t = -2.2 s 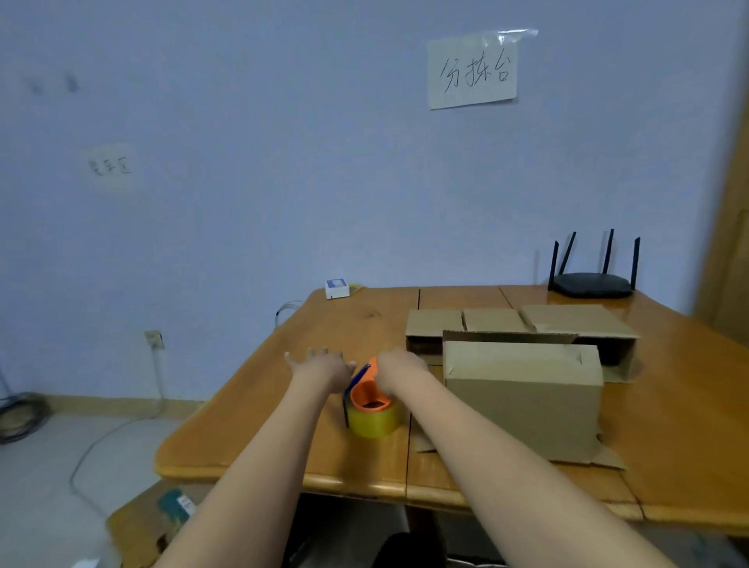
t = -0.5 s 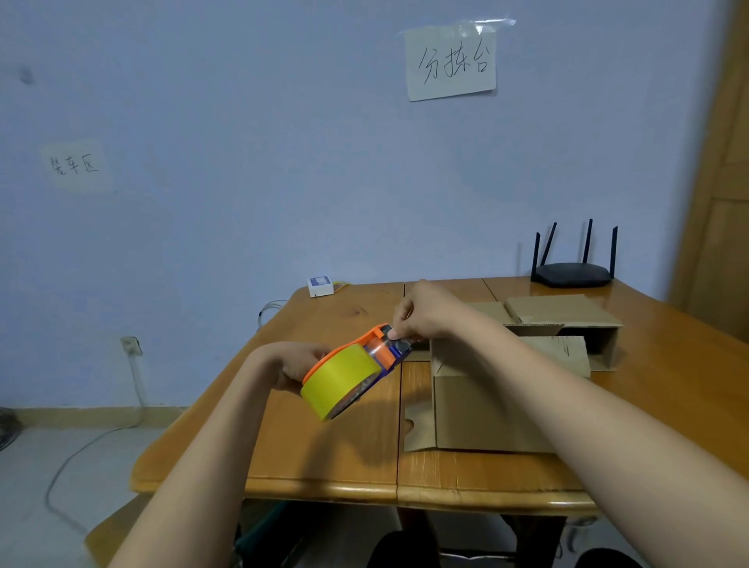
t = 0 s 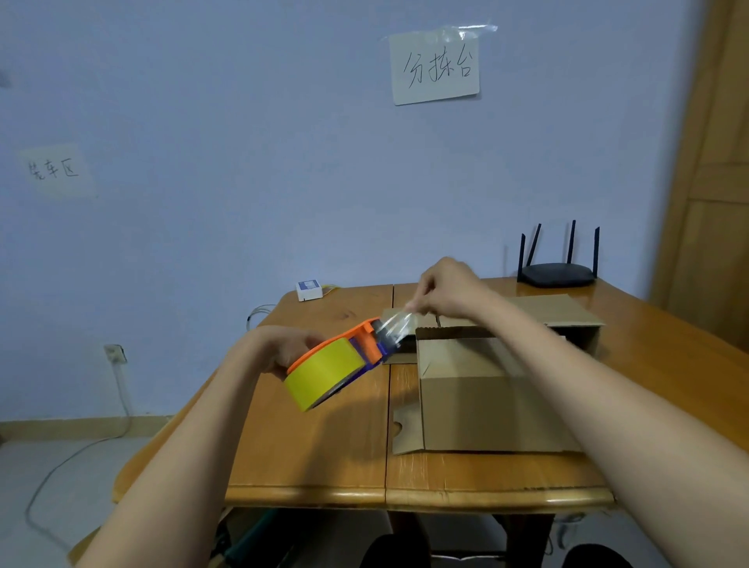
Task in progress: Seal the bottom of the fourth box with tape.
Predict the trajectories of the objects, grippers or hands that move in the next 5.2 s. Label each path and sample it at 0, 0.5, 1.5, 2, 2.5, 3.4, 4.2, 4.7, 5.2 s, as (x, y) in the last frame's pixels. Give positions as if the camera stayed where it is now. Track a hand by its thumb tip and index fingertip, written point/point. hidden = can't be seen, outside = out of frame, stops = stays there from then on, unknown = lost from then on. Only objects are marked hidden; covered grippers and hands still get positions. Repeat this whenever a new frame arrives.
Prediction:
orange tape dispenser with yellow roll: (336, 365) (325, 366) (338, 331) (355, 306) (376, 300) (415, 297) (474, 279) (499, 294) (502, 295)
left hand: (319, 374)/(334, 364) (315, 366)/(336, 356) (317, 320)/(329, 306) (330, 299)/(337, 286) (366, 301)/(370, 274) (407, 297)/(409, 267) (470, 248)/(475, 252) (501, 266)/(500, 266) (505, 268)/(504, 265)
right hand: (407, 309)/(418, 310) (450, 292)/(464, 296) (470, 243)/(472, 283) (494, 285)/(498, 275) (515, 279)/(513, 282) (562, 291)/(562, 292) (593, 355)/(589, 354) (567, 391)/(579, 392) (555, 397)/(566, 398)

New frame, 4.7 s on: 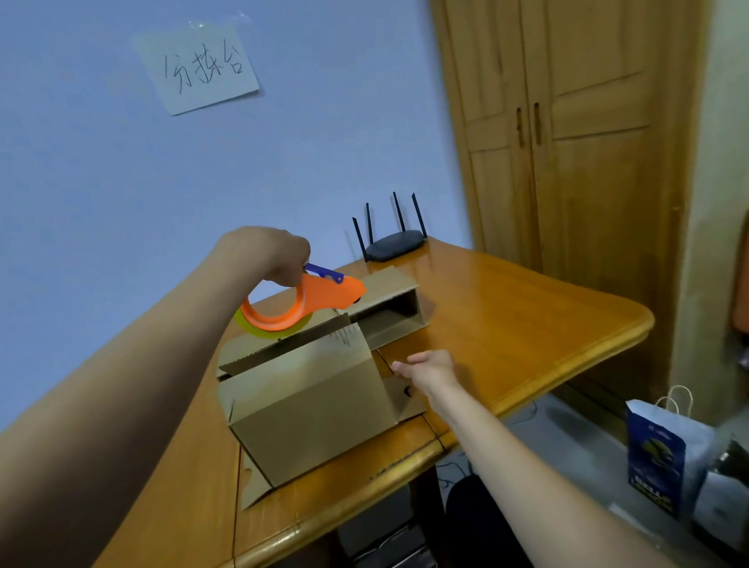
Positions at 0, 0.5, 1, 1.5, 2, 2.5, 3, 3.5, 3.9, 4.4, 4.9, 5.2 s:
orange tape dispenser with yellow roll: (298, 300) (303, 299) (298, 304) (311, 299) (311, 302) (316, 303) (323, 301) (321, 302) (319, 303) (311, 310) (277, 345) (277, 354)
left hand: (288, 272)/(291, 270) (293, 272)/(297, 267) (291, 275)/(293, 273) (302, 272)/(306, 269) (301, 275)/(307, 273) (306, 279)/(313, 273) (311, 275)/(318, 271) (311, 274)/(319, 264) (311, 278)/(316, 269) (300, 283)/(305, 280) (254, 320)/(274, 315) (256, 331)/(274, 322)
right hand: (393, 364)/(406, 358) (386, 373)/(398, 368) (385, 381)/(394, 379) (339, 361)/(374, 322) (330, 396)/(363, 348) (336, 416)/(362, 387) (375, 366)/(384, 348) (313, 388)/(319, 371) (324, 373)/(322, 345) (296, 386)/(326, 370) (292, 416)/(334, 379) (290, 413)/(336, 368)

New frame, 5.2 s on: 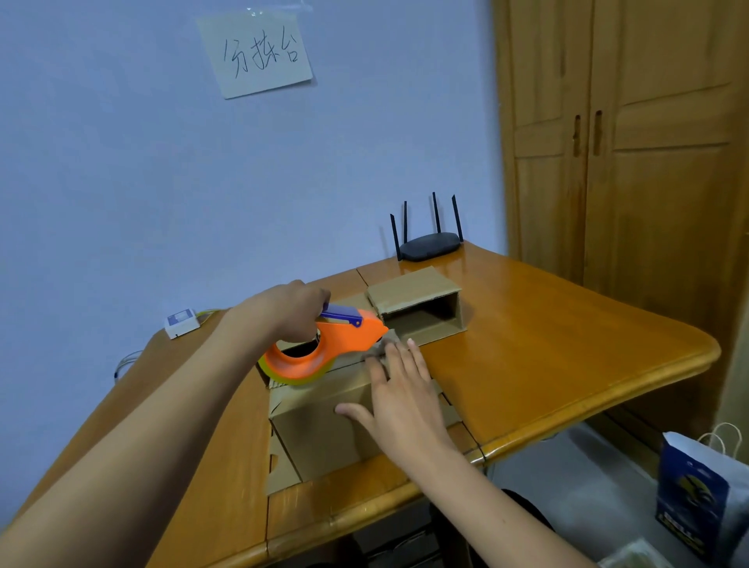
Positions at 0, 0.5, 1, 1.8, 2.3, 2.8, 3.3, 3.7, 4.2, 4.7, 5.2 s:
orange tape dispenser with yellow roll: (322, 343) (321, 346) (323, 348) (314, 349) (269, 364) (271, 367) (271, 365) (265, 363) (260, 365) (227, 388) (233, 394)
left hand: (304, 318)/(321, 311) (305, 321)/(322, 313) (308, 322)/(322, 314) (293, 325)/(308, 317) (248, 344)/(265, 334) (251, 345)/(270, 337) (255, 347)/(273, 336) (245, 347)/(265, 335) (238, 347)/(257, 337) (194, 369)/(220, 362) (212, 374)/(231, 359)
right hand: (334, 403)/(378, 364) (332, 402)/(385, 340) (335, 399)/(378, 338) (335, 403)/(380, 339) (333, 403)/(354, 339) (335, 404)/(345, 343) (316, 410)/(330, 352) (324, 412)/(328, 350) (325, 410)/(329, 348) (321, 415)/(324, 347) (289, 426)/(306, 363)

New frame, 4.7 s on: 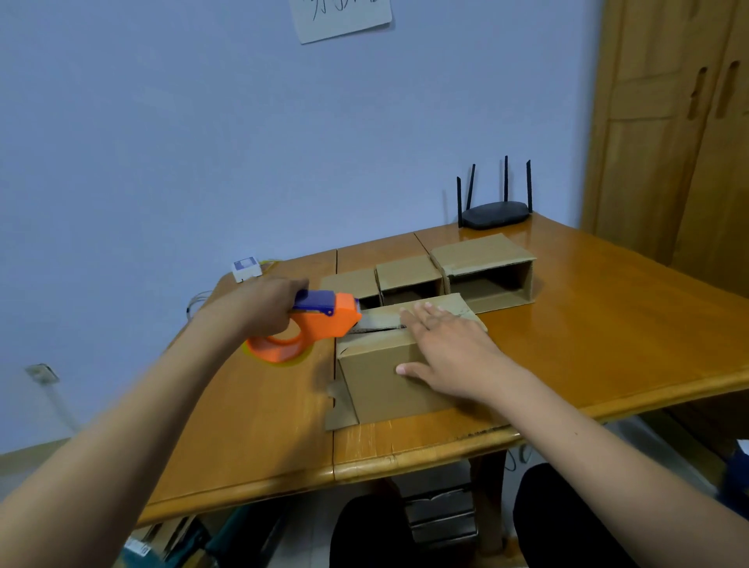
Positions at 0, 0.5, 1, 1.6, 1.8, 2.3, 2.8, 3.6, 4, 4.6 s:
orange tape dispenser with yellow roll: (303, 326) (306, 332) (305, 332) (274, 356) (282, 362) (275, 366) (264, 370) (275, 377) (289, 367) (276, 385)
left hand: (276, 304)/(299, 301) (291, 311)/(308, 300) (290, 317)/(306, 305) (259, 347)/(275, 332) (273, 355)/(285, 335) (257, 363)/(269, 351) (253, 373)/(259, 353) (268, 370)/(279, 346) (283, 353)/(301, 333) (262, 363)/(285, 365)
right hand: (392, 360)/(397, 298) (363, 366)/(378, 311) (351, 369)/(360, 312) (345, 371)/(341, 315) (333, 369)/(340, 324) (336, 371)/(332, 320) (342, 375)/(333, 321) (341, 376)/(324, 316) stops

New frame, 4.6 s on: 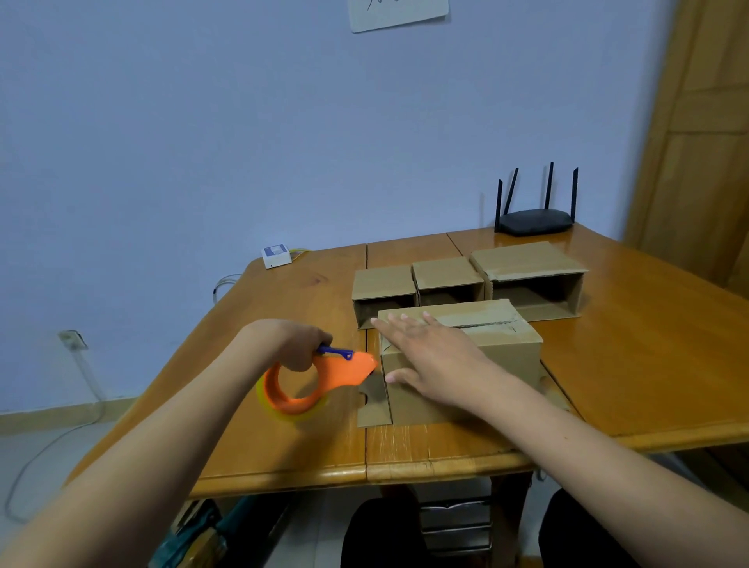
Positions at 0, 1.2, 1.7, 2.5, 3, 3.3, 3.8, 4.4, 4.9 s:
orange tape dispenser with yellow roll: (314, 377) (311, 392) stops
large cardboard box: (459, 361) (456, 361) (456, 366) (468, 327) (471, 360) (470, 359) (476, 364) (481, 363) (476, 357)
left hand: (299, 353)/(320, 357) (390, 322)/(397, 322) (397, 334)/(395, 337) (408, 310)/(390, 312) (419, 392)/(400, 356) (428, 400)/(397, 361) (420, 374)/(407, 368) (428, 362)/(408, 351) (413, 372)/(406, 367)
right hand: (382, 372)/(372, 309) (396, 365)/(379, 308) (411, 346)/(388, 291) (521, 296)/(546, 286) (523, 384)/(541, 331) (563, 391)/(540, 325) (553, 366)/(551, 353) (563, 380)/(551, 380) (546, 377)/(545, 354)

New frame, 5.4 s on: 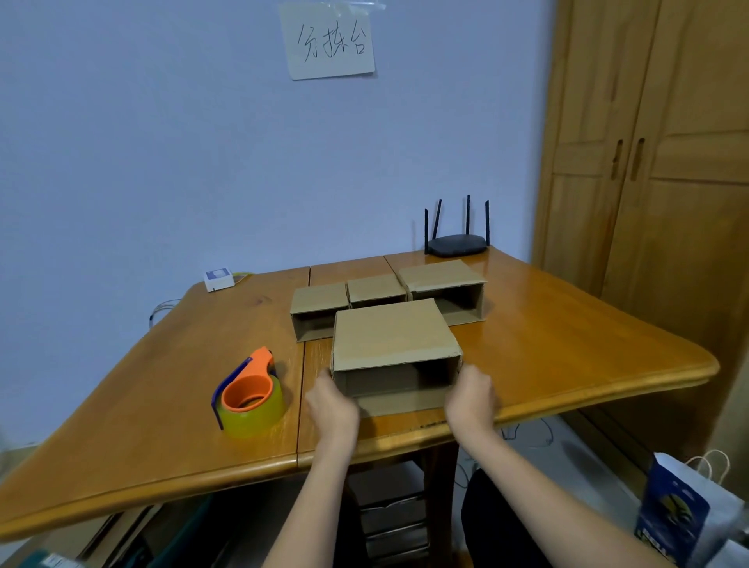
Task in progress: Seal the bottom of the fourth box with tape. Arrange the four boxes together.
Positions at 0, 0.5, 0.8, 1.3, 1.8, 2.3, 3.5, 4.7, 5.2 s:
large cardboard box: (394, 354) (393, 354) (394, 353) (398, 354) (517, 273) (543, 268) (513, 290) (521, 282) (521, 282)
left hand: (346, 401)/(338, 378) (342, 388)/(336, 378) (348, 386)/(332, 367) (346, 333)/(349, 336) (475, 256)/(478, 262) (519, 250)/(494, 246) (465, 249)/(451, 245) (296, 304)/(286, 302) (303, 295)/(296, 288)
right hand: (463, 388)/(453, 384) (451, 377)/(452, 379) (435, 379)/(446, 369) (450, 321)/(438, 333) (582, 237)/(569, 246) (600, 236)/(598, 240) (511, 239)/(515, 237) (318, 313)/(324, 291) (333, 308)/(325, 280)

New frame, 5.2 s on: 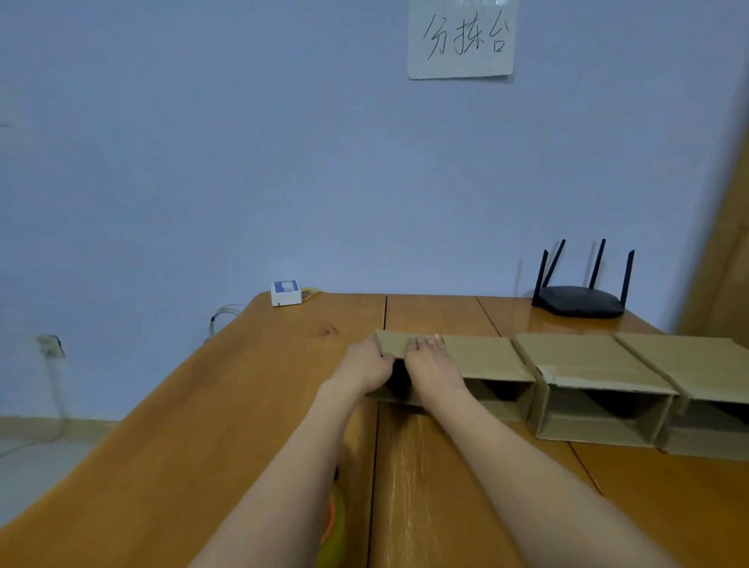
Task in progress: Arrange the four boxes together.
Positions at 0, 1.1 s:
small cardboard box: (401, 365) (426, 464)
left hand: (388, 354)/(378, 339) (400, 415)/(409, 409)
right hand: (423, 376)/(417, 334) (472, 458)/(457, 449)

